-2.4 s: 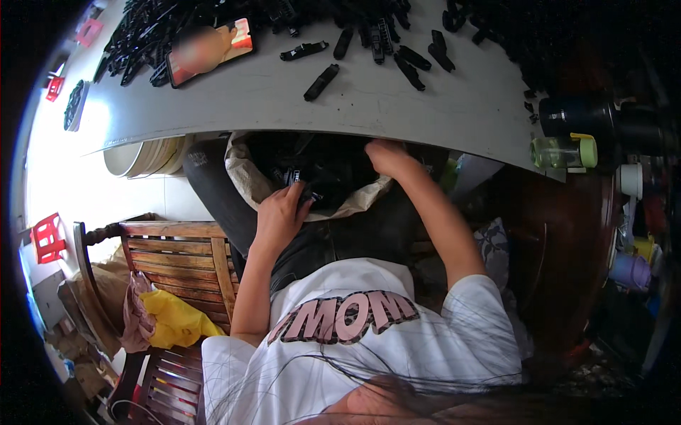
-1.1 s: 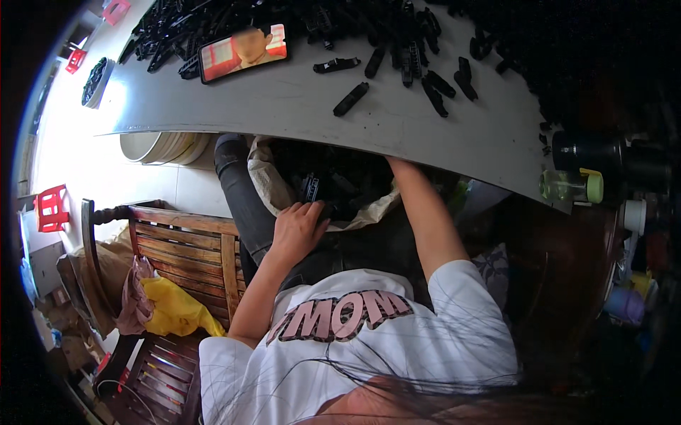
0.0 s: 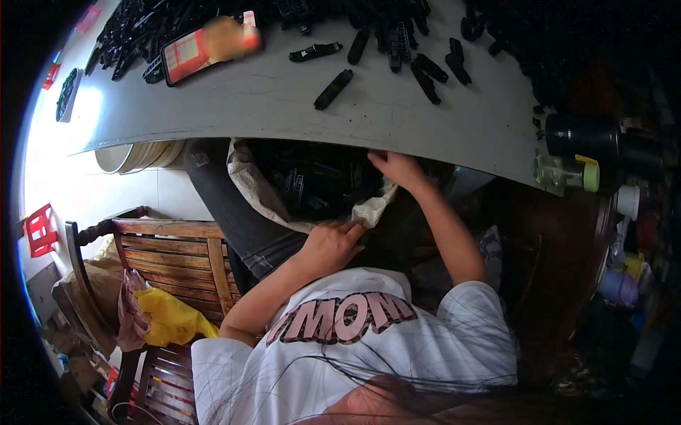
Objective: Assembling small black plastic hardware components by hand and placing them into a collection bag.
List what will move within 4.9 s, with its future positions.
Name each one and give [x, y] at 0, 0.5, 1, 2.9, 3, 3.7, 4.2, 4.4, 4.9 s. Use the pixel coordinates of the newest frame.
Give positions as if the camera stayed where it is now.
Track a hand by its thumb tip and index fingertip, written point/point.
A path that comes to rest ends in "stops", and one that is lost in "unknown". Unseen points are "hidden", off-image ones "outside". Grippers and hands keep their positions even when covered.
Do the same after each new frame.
white woven sack: [312, 188] [312, 187] [310, 186] [314, 185] [314, 185] [343, 145] stops
long black plastic base: hidden hidden hidden hidden hidden [361, 183] [345, 131] [366, 130] [373, 137]
short black plastic shell: [431, 67] [431, 67] [431, 67] [431, 67] [431, 67] [431, 67] [429, 95] [386, 143] [397, 145]
left hand: [360, 250]/[361, 227] [359, 251]/[362, 229] [361, 251]/[364, 231] [365, 256]/[366, 239] [366, 256]/[367, 238] [360, 202]/[355, 180] [350, 150]/[347, 132] [367, 153]/[359, 124] [373, 161]/[369, 132]
right hand: [370, 158]/[372, 139] [367, 140]/[371, 122] [377, 157]/[377, 143] [367, 207]/[369, 189] [367, 206]/[367, 189] [455, 84]/[456, 79] [427, 103]/[430, 90] [386, 154]/[385, 136] [383, 153]/[394, 135]

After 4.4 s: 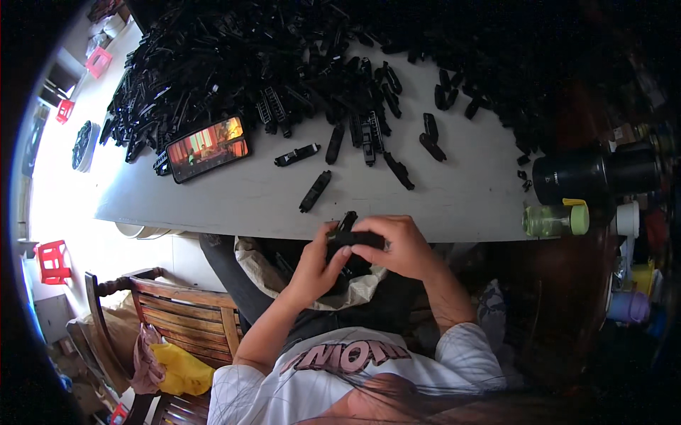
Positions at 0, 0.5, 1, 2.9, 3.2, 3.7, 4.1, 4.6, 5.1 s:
long black plastic base: [344, 227] [352, 230] [359, 232] hidden hidden hidden hidden hidden hidden
short black plastic shell: [360, 240] [371, 239] [369, 228] hidden hidden hidden hidden hidden hidden
long black plastic base: [315, 191] [315, 191] [315, 191] [337, 236] [335, 257] hidden hidden hidden hidden
short black plastic shell: [433, 148] [433, 148] [433, 148] [365, 246] [350, 252] hidden hidden hidden hidden
long black plastic base: [297, 155] [297, 155] [297, 155] [297, 155] [297, 155] [296, 154] [311, 185] [364, 226] hidden
short black plastic shell: [430, 125] [430, 125] [430, 125] [430, 125] [430, 125] [428, 126] [386, 180] [376, 215] hidden
long black plastic base: [399, 171] [399, 171] [399, 171] [399, 171] [399, 171] [399, 171] [399, 171] [399, 171] [366, 187]
left hand: [345, 248]/[337, 222] [353, 253]/[349, 226] [357, 249]/[359, 216] [337, 256]/[337, 228] [334, 276]/[337, 249] [303, 169]/[296, 145] [314, 199]/[309, 181] [364, 241]/[366, 216] [389, 190]/[385, 169]
right hand: [360, 250]/[359, 234] [359, 248]/[368, 230] [362, 237]/[360, 216] [345, 255]/[358, 231] [339, 265]/[340, 244] [427, 128]/[434, 118] [388, 173]/[390, 156] [372, 228]/[380, 203] [448, 106]/[453, 96]

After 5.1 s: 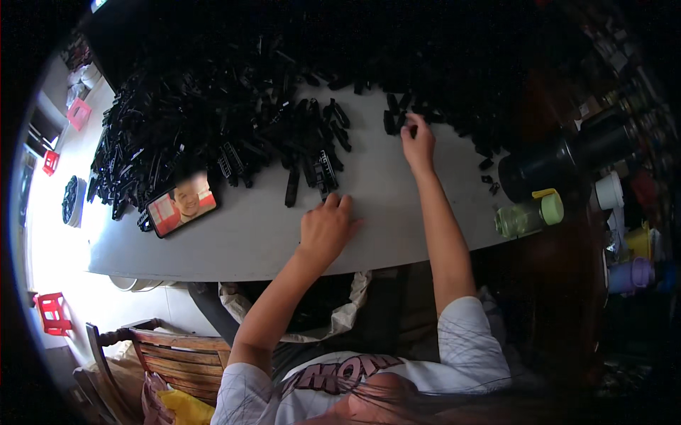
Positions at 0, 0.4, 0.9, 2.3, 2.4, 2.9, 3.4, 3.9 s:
long black plastic base: [327, 222] [308, 236] [301, 239] [316, 288] hidden hidden hidden hidden
long black plastic base: [292, 186] [292, 186] [292, 186] [292, 186] [292, 186] [289, 210] [329, 243] hidden
short black plastic shell: hidden hidden [376, 196] [377, 203] [377, 203] [382, 207] [339, 239] hidden
short black plastic shell: hidden [368, 122] [350, 187] [344, 190] [344, 190] [344, 190] [344, 190] [345, 183]
short black plastic shell: hidden [375, 142] [361, 211] [330, 279] hidden hidden hidden hidden
left hand: [352, 221]/[345, 202] [315, 243]/[312, 226] [303, 252]/[302, 241] [312, 295]/[315, 254] [290, 274]/[296, 247] [282, 217]/[284, 202] [335, 261]/[331, 238] [321, 202]/[331, 183]
right hand: [400, 127]/[405, 116] [370, 144]/[365, 130] [363, 214]/[370, 201] [316, 289]/[312, 267] [316, 295]/[310, 272] [374, 212]/[384, 193] [339, 248]/[350, 226] [345, 192]/[351, 171]

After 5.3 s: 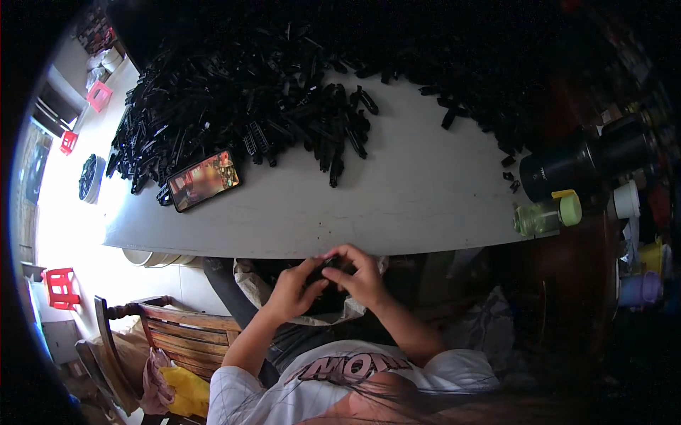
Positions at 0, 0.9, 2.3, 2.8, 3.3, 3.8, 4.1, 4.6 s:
long black plastic base: [336, 170] [290, 196] hidden hidden hidden hidden hidden hidden
short black plastic shell: [368, 102] [388, 111] hidden hidden hidden hidden hidden hidden
bunch of black plastic bases: hidden [339, 124] [339, 124] [338, 124] [330, 149] [307, 169] stops
bunch of black plastic shells: hidden hidden [465, 109] [458, 108] [392, 127] [380, 151] stops
long black plastic base: hidden hidden hidden hidden hidden hidden [331, 210] [344, 248]
short black plastic shell: hidden hidden hidden hidden hidden [375, 200] [376, 210] [366, 251]
left hand: [324, 281]/[325, 259] [286, 181]/[292, 177] [318, 217]/[317, 188] [351, 141]/[345, 108] [343, 177]/[342, 146] [318, 217]/[305, 209] [326, 225]/[322, 215] [349, 264]/[343, 240]
right hand: [324, 271]/[327, 257] [388, 119]/[389, 119] [434, 146]/[439, 132] [447, 102]/[464, 94] [374, 141]/[382, 122] [363, 196]/[374, 180] [376, 215]/[380, 205] [355, 249]/[355, 247]

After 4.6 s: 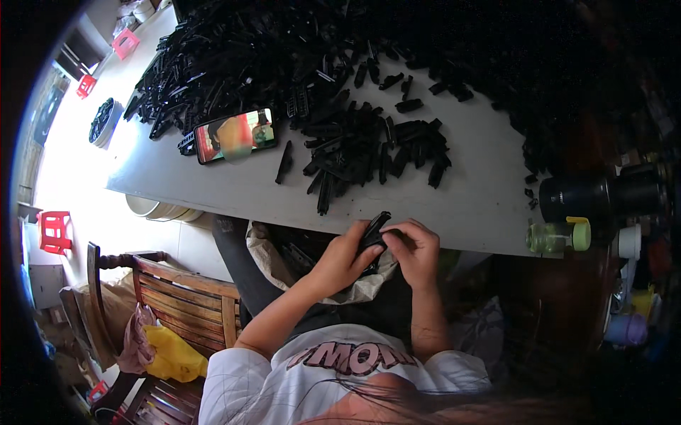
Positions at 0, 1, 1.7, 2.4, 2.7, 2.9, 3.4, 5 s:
long black plastic base: [284, 161] [283, 178] [324, 217] hidden hidden hidden hidden hidden
short black plastic shell: [437, 173] [440, 179] [350, 227] hidden hidden hidden hidden hidden
long black plastic base: hidden hidden hidden [327, 195] [320, 186] [298, 204] [307, 213] hidden
short black plastic shell: hidden hidden hidden hidden hidden [405, 172] [405, 189] hidden
short black plastic shell: hidden hidden hidden hidden hidden hidden [416, 165] [413, 195]
left hand: [376, 247]/[372, 222] [285, 189]/[274, 178] [324, 229]/[327, 204] [331, 252]/[322, 237] [329, 213]/[322, 193] [305, 206]/[303, 195] [300, 213]/[314, 199] [316, 204]/[308, 179]
right hand: [385, 233]/[384, 231] [435, 190]/[446, 178] [359, 233]/[361, 214] [364, 241]/[361, 230] [411, 174]/[407, 158] [410, 181]/[410, 164] [408, 195]/[412, 181] [405, 202]/[406, 192]

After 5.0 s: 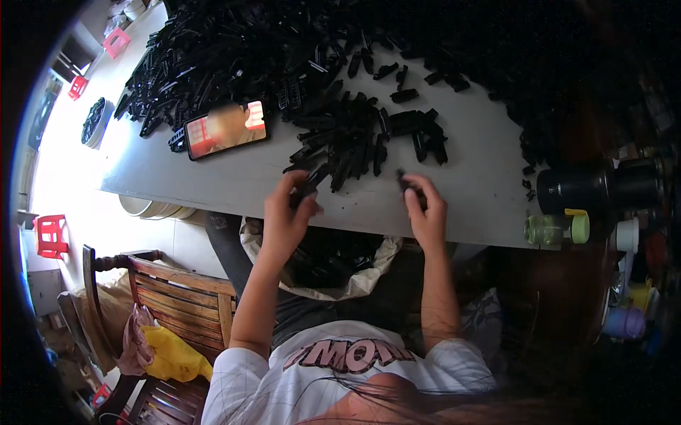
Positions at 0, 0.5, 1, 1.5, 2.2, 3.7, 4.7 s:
long black plastic base: [310, 184] [354, 221] hidden hidden hidden hidden hidden
short black plastic shell: [410, 187] [382, 233] hidden hidden hidden hidden hidden
long black plastic base: hidden [341, 174] [341, 174] [335, 171] [367, 208] hidden hidden
short black plastic shell: [419, 147] [419, 147] [419, 147] [410, 149] [374, 217] hidden hidden
short black plastic shell: hidden hidden hidden hidden [436, 151] [373, 209] hidden
long black plastic base: hidden hidden hidden hidden hidden [309, 150] [292, 170]
left hand: [310, 197]/[301, 172] [358, 244]/[350, 214] [336, 244]/[330, 218] [331, 184]/[327, 171] [359, 230]/[362, 204] [357, 220]/[352, 196] [299, 173]/[293, 163]
right hand: [402, 194]/[403, 184] [363, 239]/[370, 223] [350, 243]/[350, 227] [404, 166]/[407, 152] [385, 204]/[380, 206] [373, 212]/[370, 198] [368, 168]/[374, 153]

